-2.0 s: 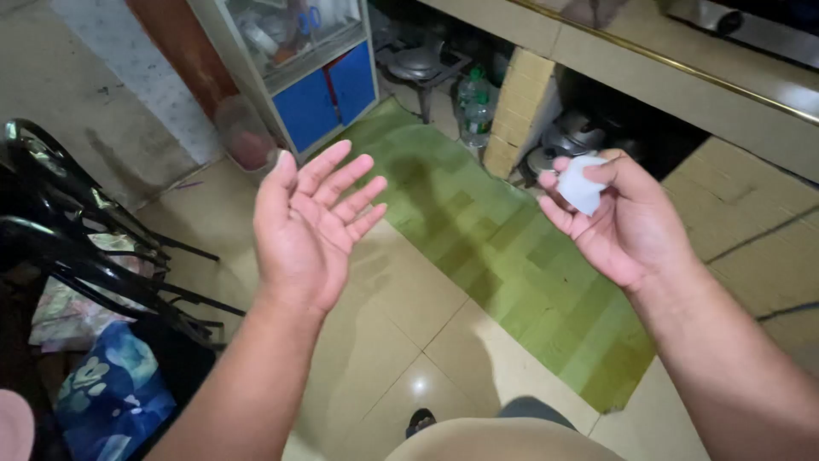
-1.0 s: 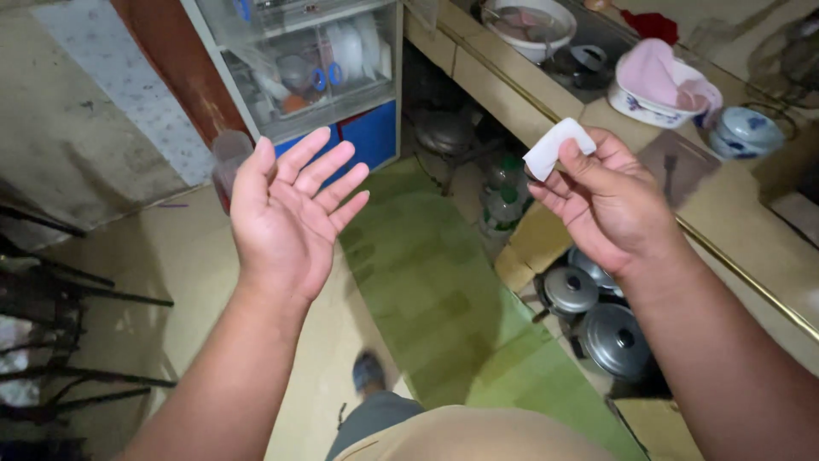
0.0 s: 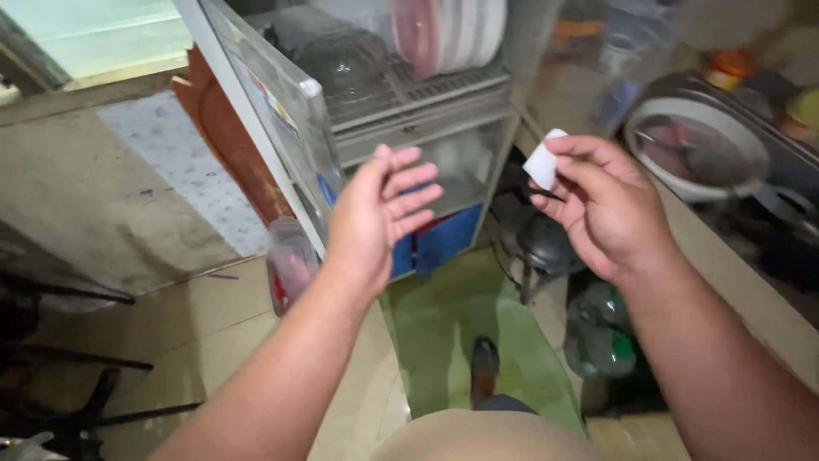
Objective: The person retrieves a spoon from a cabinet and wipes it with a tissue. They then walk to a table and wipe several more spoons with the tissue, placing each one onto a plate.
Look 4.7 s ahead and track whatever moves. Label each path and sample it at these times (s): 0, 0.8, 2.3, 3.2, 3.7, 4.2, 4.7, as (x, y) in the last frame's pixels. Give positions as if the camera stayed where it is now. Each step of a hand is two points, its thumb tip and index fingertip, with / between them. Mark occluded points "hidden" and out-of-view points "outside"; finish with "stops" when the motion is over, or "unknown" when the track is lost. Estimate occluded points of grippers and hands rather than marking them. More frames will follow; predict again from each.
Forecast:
white folded tissue: (544, 160) (437, 72) (392, 34) (244, 164) outside outside hidden
metal spoon: hidden hidden (356, 72) (243, 238) outside outside outside
left hand: (379, 150)/(418, 153) (301, 131)/(328, 117) (329, 21)/(321, 29) (269, 256)/(277, 257) outside outside outside
right hand: (566, 163)/(559, 149) (465, 64)/(439, 58) (398, 33)/(394, 10) (223, 169)/(240, 126) outside outside unknown

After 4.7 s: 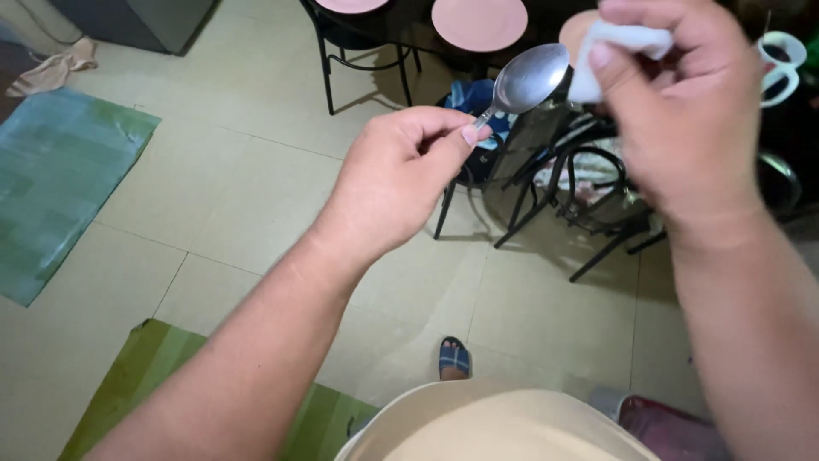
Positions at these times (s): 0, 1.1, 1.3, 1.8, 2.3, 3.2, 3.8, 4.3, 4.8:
white folded tissue: (612, 51) outside outside outside outside outside outside outside outside
metal spoon: (489, 114) outside outside outside outside outside outside outside outside
left hand: (477, 133)/(481, 137) (357, 19)/(379, 7) (348, 7)/(372, 4) outside outside (361, 4)/outside outside (358, 2)/(377, 5) outside
right hand: (596, 49)/(618, 17) outside outside outside outside outside outside outside outside

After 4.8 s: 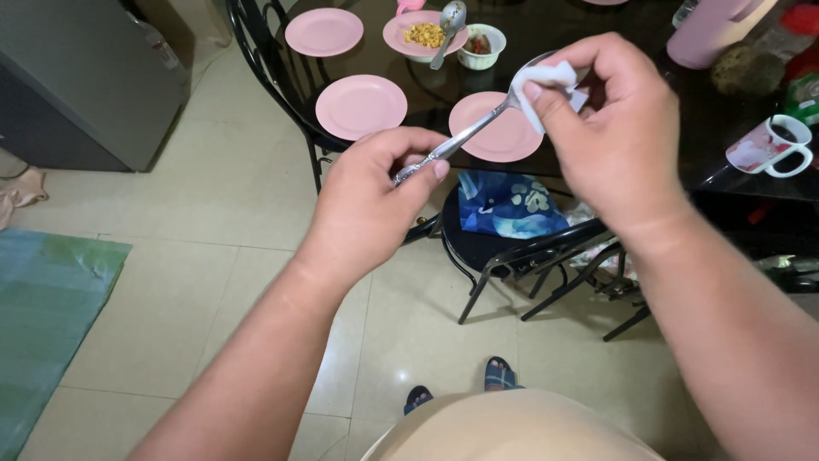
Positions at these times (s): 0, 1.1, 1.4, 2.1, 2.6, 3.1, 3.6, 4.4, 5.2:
white folded tissue: (546, 85) (580, 75) (600, 61) (499, 127) (546, 93) (551, 94) (547, 109) (541, 121) (524, 140)
metal spoon: (488, 119) (496, 145) (487, 131) (464, 157) (476, 172) (480, 177) (480, 170) (486, 163) (490, 164)
left hand: (441, 169)/(441, 149) (470, 190)/(455, 173) (449, 166)/(439, 156) (439, 174)/(439, 193) (450, 198)/(450, 198) (451, 202)/(453, 203) (455, 192)/(468, 199) (467, 187)/(475, 193) (481, 214)/(491, 186)
right hand: (526, 83)/(546, 70) (559, 73)/(591, 64) (593, 58)/(608, 47) (491, 145)/(506, 122) (534, 89)/(552, 76) (539, 97)/(558, 86) (537, 104)/(559, 93) (526, 124)/(543, 106) (510, 149)/(520, 129)

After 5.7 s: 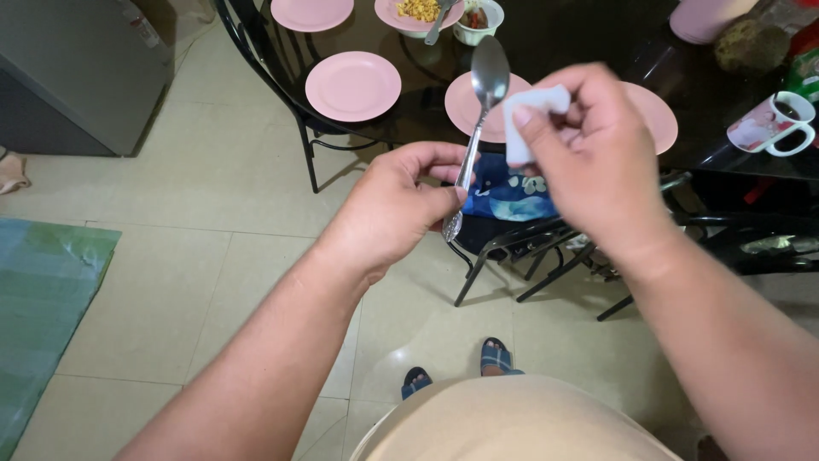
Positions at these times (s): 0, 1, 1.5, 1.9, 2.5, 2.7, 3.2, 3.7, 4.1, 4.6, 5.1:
white folded tissue: (534, 113) (513, 121) (508, 129) (493, 138) (491, 145) (488, 147) (493, 141) (496, 142) (493, 133) (490, 120) (481, 134)
metal spoon: (475, 137) (480, 134) (482, 105) (446, 97) (442, 91) (445, 88) (445, 86) (433, 93) (431, 93) (440, 96) (418, 94)
left hand: (463, 196)/(477, 162) (472, 191)/(481, 144) (474, 189)/(479, 131) (463, 159)/(452, 111) (456, 128)/(446, 109) (461, 130)/(449, 108) (462, 116)/(453, 102) (446, 106)/(444, 109) (447, 108)/(444, 118) (454, 113)/(471, 131) (424, 99)/(444, 114)
right hand: (522, 114)/(534, 97) (497, 130)/(506, 99) (485, 133)/(499, 121) (498, 143)/(497, 122) (491, 159)/(487, 130) (491, 166)/(490, 133) (489, 155)/(497, 136) (482, 156)/(496, 137) (479, 149)/(489, 134) (477, 137)/(482, 126) (468, 150)/(477, 137)

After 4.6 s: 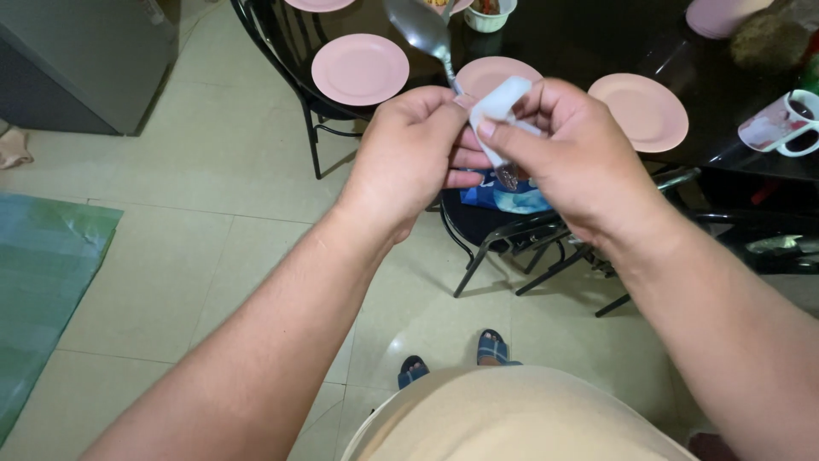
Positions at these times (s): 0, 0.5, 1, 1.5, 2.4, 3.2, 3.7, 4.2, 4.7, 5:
white folded tissue: (502, 109) (492, 122) (507, 133) (518, 141) (551, 80) (564, 83) (548, 103) (538, 108) (613, 68) (585, 61)
metal spoon: (453, 82) (430, 79) (434, 83) (442, 91) (527, 117) (503, 117) (508, 131) (504, 132) (503, 114) (543, 79)
left hand: (466, 99)/(482, 119) (436, 84)/(455, 101) (433, 81)/(450, 99) (443, 92)/(462, 110) (514, 163)/(530, 141) (470, 149)/(477, 158) (486, 157)/(479, 165) (488, 145)/(485, 153) (473, 118)/(459, 133) (523, 88)/(524, 85)
right hand: (488, 126)/(494, 115) (479, 138)/(488, 125) (498, 152)/(510, 137) (500, 164)/(517, 153) (531, 98)/(551, 85) (547, 97)/(572, 70) (540, 122)/(563, 91) (527, 131)/(554, 98) (597, 70)/(630, 57) (577, 76)/(605, 51)

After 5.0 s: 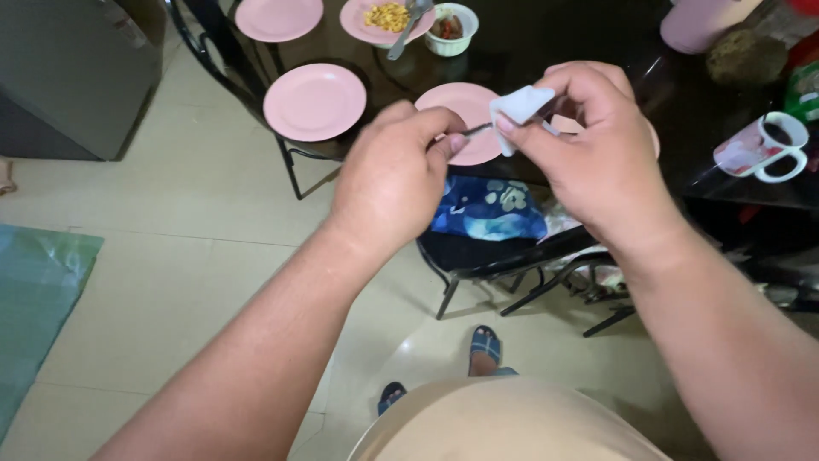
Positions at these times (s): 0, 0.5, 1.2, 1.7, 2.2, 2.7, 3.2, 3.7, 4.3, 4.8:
white folded tissue: (520, 110) (576, 55) outside outside outside (646, 0) outside outside outside outside
metal spoon: (476, 129) (535, 80) (572, 53) (564, 53) (573, 59) (576, 64) (570, 68) (563, 75) (560, 68) (565, 73)
left hand: (455, 140)/(458, 135) (513, 89)/(511, 92) (553, 62)/(542, 76) (546, 71)/(559, 80) (565, 87)/(568, 86) (560, 87)/(568, 91) (552, 90)/(557, 94) (545, 95)/(546, 94) (537, 86)/(539, 86) (542, 88)/(543, 86)
right hand: (513, 126)/(540, 100) (561, 65)/(584, 46) (646, 18)/(650, 4) (672, 6)/outside outside (648, 15)/(655, 1) (638, 12)/outside (653, 2)/outside (633, 1)/outside (616, 9)/outside

